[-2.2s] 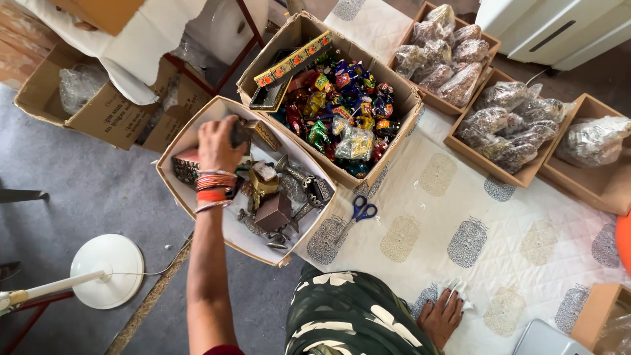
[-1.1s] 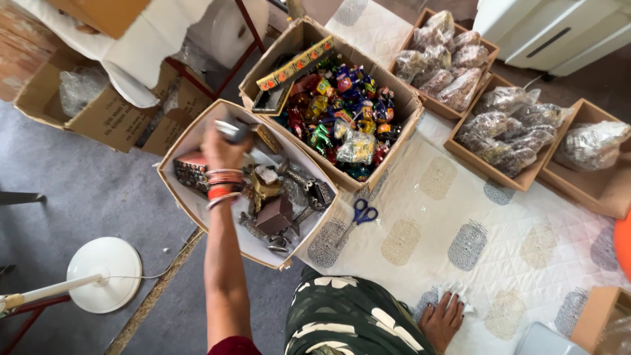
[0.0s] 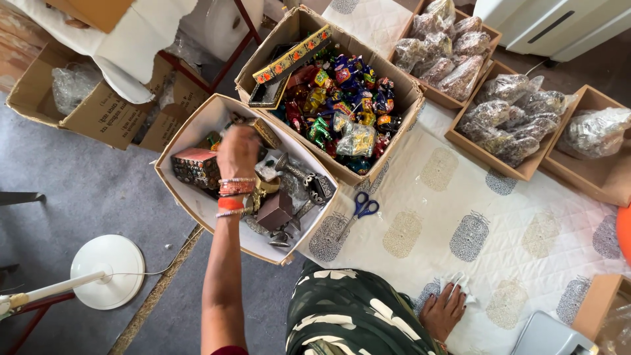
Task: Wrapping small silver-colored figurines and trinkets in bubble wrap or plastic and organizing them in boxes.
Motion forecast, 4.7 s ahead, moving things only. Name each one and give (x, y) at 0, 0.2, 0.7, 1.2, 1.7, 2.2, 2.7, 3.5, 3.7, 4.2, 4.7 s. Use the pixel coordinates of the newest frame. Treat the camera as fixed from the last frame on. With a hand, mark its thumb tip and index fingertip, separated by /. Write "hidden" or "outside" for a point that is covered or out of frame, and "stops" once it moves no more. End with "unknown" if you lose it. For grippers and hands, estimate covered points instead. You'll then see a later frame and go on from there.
dark flat rectangular case: (250, 144) (239, 153) stops
small copper-colored figurine: hidden hidden (270, 163) (318, 197) (289, 163) (321, 205) (403, 248) (444, 278) (435, 265) (473, 290) (489, 282)
small clear plastic wrapper: hidden hidden (270, 163) (319, 196) (291, 162) (322, 205) (404, 247) (445, 276) (436, 264) (475, 290) (491, 282)
left hand: (261, 142)/(249, 131) (272, 175)/(271, 164) (258, 153)/(264, 150) (306, 186)/(317, 173) (289, 158)/(289, 154) (306, 193)/(313, 188) (390, 247)/(403, 232) (440, 286)/(452, 257) (433, 271)/(441, 249) (473, 293)/(487, 276) (478, 293)/(488, 287)
right hand: (434, 296)/(451, 284) (435, 296)/(452, 284) (433, 299)/(450, 286) (434, 301)/(452, 288) (434, 300)/(452, 287) (434, 286)/(444, 277) (405, 263)/(419, 247) (453, 277)/(464, 277) (477, 287)/(476, 280) (478, 301)/(488, 296) (486, 289)/(513, 283)

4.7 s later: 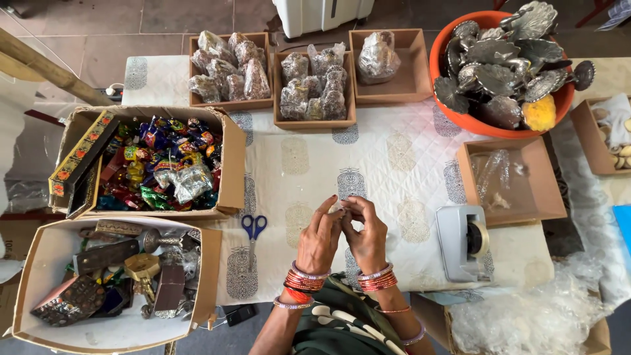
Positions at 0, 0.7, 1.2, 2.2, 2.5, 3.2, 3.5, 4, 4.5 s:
small copper-colored figurine: (338, 208) (316, 200) (314, 198) (321, 265) (321, 262) (306, 265) (312, 267) (319, 259) (314, 256)
small clear plastic wrapper: (339, 207) (325, 203) (324, 199) (319, 267) (322, 264) (310, 271) (317, 270) (332, 256) (340, 256)
left hand: (338, 221)/(337, 212) (291, 194)/(290, 191) (294, 200)/(291, 198) (318, 247)/(330, 253) (320, 246)/(332, 250) (297, 254)/(306, 249) (310, 254)/(317, 255) (319, 254)/(325, 246) (321, 258)/(321, 253)
right hand: (343, 214)/(350, 197) (363, 216)/(365, 198) (391, 214)/(404, 192) (335, 253)/(332, 250) (324, 266)/(326, 252) (325, 282)/(326, 274) (333, 271)/(330, 265) (347, 261)/(352, 257) (369, 253)/(368, 252)

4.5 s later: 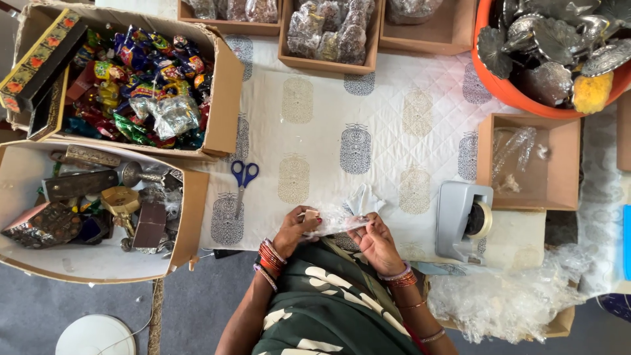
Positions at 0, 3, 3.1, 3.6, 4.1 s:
small copper-colored figurine: (310, 216) (291, 141) (293, 141) (296, 141) (324, 134)
left hand: (317, 220)/(317, 213) (292, 160)/(282, 142) (294, 161)/(283, 143) (302, 159)/(289, 143) (304, 147)/(316, 117)

